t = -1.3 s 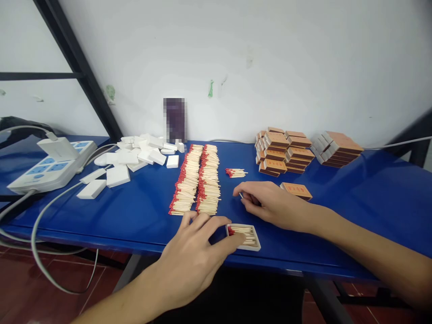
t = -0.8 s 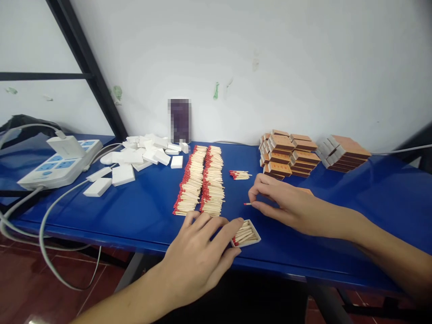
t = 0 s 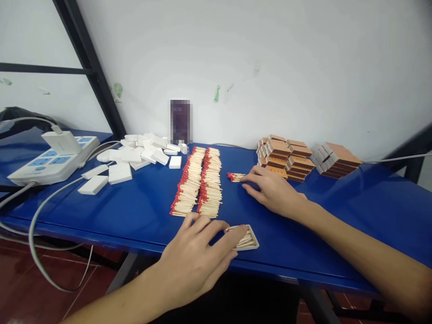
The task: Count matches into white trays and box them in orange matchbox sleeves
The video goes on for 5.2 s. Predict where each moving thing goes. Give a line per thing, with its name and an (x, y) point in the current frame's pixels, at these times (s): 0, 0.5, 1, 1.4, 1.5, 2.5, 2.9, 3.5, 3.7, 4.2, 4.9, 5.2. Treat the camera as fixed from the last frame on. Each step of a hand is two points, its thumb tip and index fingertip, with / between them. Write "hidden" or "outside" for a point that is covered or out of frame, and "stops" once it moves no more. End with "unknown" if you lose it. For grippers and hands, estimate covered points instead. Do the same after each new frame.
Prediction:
small bunch of red-tipped matches: hidden hidden hidden hidden hidden hidden (238, 178) (237, 178) (239, 186) (241, 194) (244, 213) (248, 215)
left hand: (232, 248)/(247, 229) (233, 250)/(241, 239) (233, 251)/(240, 240) (233, 250)/(240, 239) (233, 250)/(240, 240) (233, 250)/(239, 241) (234, 250)/(240, 240) (232, 250)/(238, 239) (233, 250)/(239, 240) (232, 249)/(240, 239) (229, 249)/(240, 231) (230, 248)/(240, 233)
right hand: (245, 185)/(239, 183) (245, 184)/(241, 187) (245, 185)/(239, 186) (244, 185)/(241, 188) (244, 185)/(241, 189) (243, 183)/(236, 184) (243, 184)/(235, 183) (242, 180)/(238, 183) (243, 181)/(241, 189) (241, 193)/(240, 197) (247, 213)/(247, 214) (251, 214)/(250, 217)

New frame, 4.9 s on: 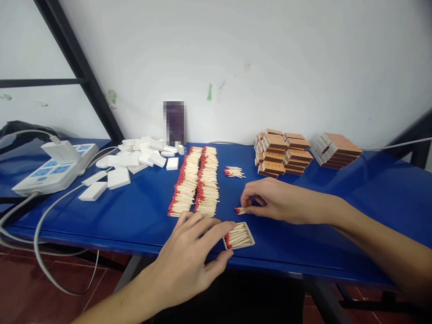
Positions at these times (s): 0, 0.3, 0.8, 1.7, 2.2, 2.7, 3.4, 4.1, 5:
white matchbox tray: (238, 236) (239, 236) (238, 236) (236, 235) (237, 234) (237, 234) (235, 261) (251, 253) (314, 190)
orange matchbox sleeve: (292, 190) (292, 190) (292, 190) (292, 190) (283, 213) (276, 234) (243, 268) (266, 254) (276, 240)
small bunch of red-tipped matches: (242, 211) (246, 212) (251, 210) (236, 240) (238, 237) (237, 236) hidden hidden hidden
left hand: (227, 247)/(236, 229) (228, 246)/(236, 230) (227, 246)/(236, 224) (228, 247)/(236, 239) (229, 245)/(237, 236) (228, 245)/(236, 223) (240, 293)/(239, 219) (252, 307)/(239, 236) (243, 278)/(242, 247)
right hand: (245, 211)/(245, 211) (248, 211)/(248, 214) (258, 214)/(255, 215) (240, 239)/(240, 248) (252, 227)/(248, 226) (278, 245)/(263, 223) (243, 284)/(235, 280) (264, 270)/(250, 258) (280, 242)/(271, 249)

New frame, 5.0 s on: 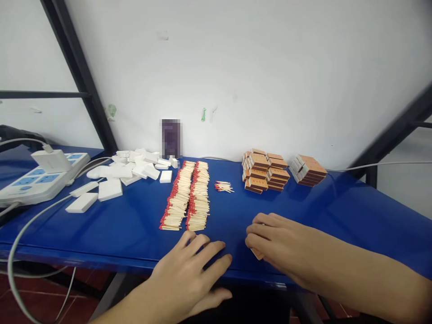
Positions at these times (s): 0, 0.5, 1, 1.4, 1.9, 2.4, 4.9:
white matchbox tray: (292, 205) (307, 190) hidden hidden hidden hidden hidden
orange matchbox sleeve: (259, 251) (311, 191) (309, 186) stops
white matchbox tray: (166, 176) (166, 176) (166, 176) (165, 175) (131, 214) hidden (224, 243)
left hand: (230, 291)/(230, 260) (234, 279)/(233, 258) (209, 254)/(222, 246) (163, 182)/(169, 178) (130, 228)/(133, 218) unknown
right hand: (263, 254)/(256, 260) (307, 193)/(301, 192) (306, 189)/(300, 187) (305, 188)/(300, 187) (284, 190)/(275, 187) (266, 189)/(259, 184) (228, 191)/(226, 195)

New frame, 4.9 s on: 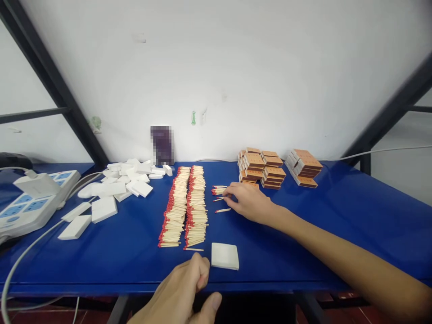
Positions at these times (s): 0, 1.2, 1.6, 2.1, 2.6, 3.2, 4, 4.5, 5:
left hand: (211, 289)/(206, 297) (223, 317)/(237, 320) (220, 316)/outside (223, 308)/(234, 306) (224, 305)/(233, 290) (224, 304)/(233, 289) (222, 303)/(232, 292) (223, 301)/(231, 297) (224, 302)/(230, 296)
right hand: (226, 197)/(225, 201) (225, 206)/(224, 211) (224, 207)/(223, 211) (222, 212)/(223, 216) (225, 204)/(223, 207) (226, 197)/(224, 200) (225, 198)/(223, 202) (225, 206)/(226, 211) (223, 201)/(224, 206)

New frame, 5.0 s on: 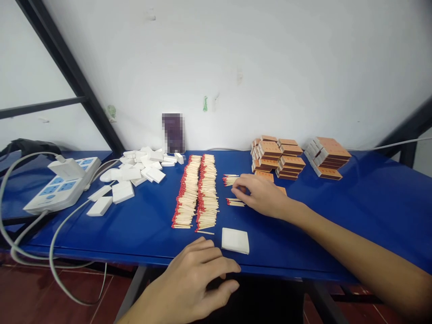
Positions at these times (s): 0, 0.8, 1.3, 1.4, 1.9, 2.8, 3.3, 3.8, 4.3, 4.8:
bunch of red-tipped matches: (236, 202) (235, 201) (236, 202) (236, 202) (235, 202) (233, 205) (234, 201) (233, 201) (239, 236) (235, 247)
left hand: (234, 279)/(239, 275) (234, 279)/(239, 276) (233, 278)/(239, 276) (233, 279)/(239, 277) (231, 277)/(240, 275) (222, 255)/(232, 243) (221, 255)/(233, 244) (222, 255)/(232, 240) (224, 251)/(231, 230) (227, 254)/(232, 236)
right hand: (234, 189)/(235, 194) (237, 192)/(238, 198) (238, 184)/(232, 184) (238, 184)/(232, 184) (238, 196)/(239, 202) (236, 206)/(239, 207) (236, 201)/(242, 202) (241, 201)/(240, 203) (251, 237)/(251, 247) (237, 247)/(240, 248)

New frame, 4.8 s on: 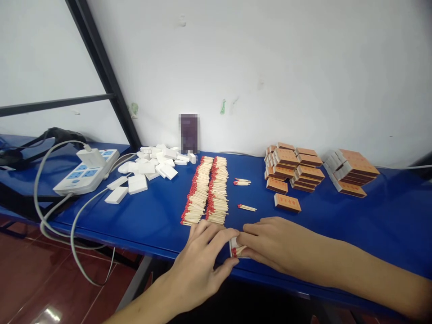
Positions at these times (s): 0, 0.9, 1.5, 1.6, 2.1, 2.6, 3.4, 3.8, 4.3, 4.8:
few red-tipped matches: (247, 208) (246, 209) (248, 215) (246, 216) (248, 217) (240, 247) (242, 253) stops
small bunch of red-tipped matches: (242, 182) (242, 182) (242, 182) (242, 182) (242, 182) (242, 182) (242, 182) (242, 189) (243, 193) (245, 192)
left hand: (233, 257)/(241, 239) (234, 257)/(240, 247) (231, 257)/(240, 244) (231, 256)/(241, 245) (232, 256)/(240, 244) (229, 253)/(237, 237) (231, 255)/(241, 248) stops
right hand: (244, 252)/(247, 252) (249, 208)/(249, 208) (256, 220)/(259, 220) (255, 219)/(256, 219) (256, 220)/(258, 221) (256, 249)/(257, 251) (246, 183)/(241, 175) (242, 189)/(240, 192) (249, 200)/(244, 198) (252, 197)/(247, 201)

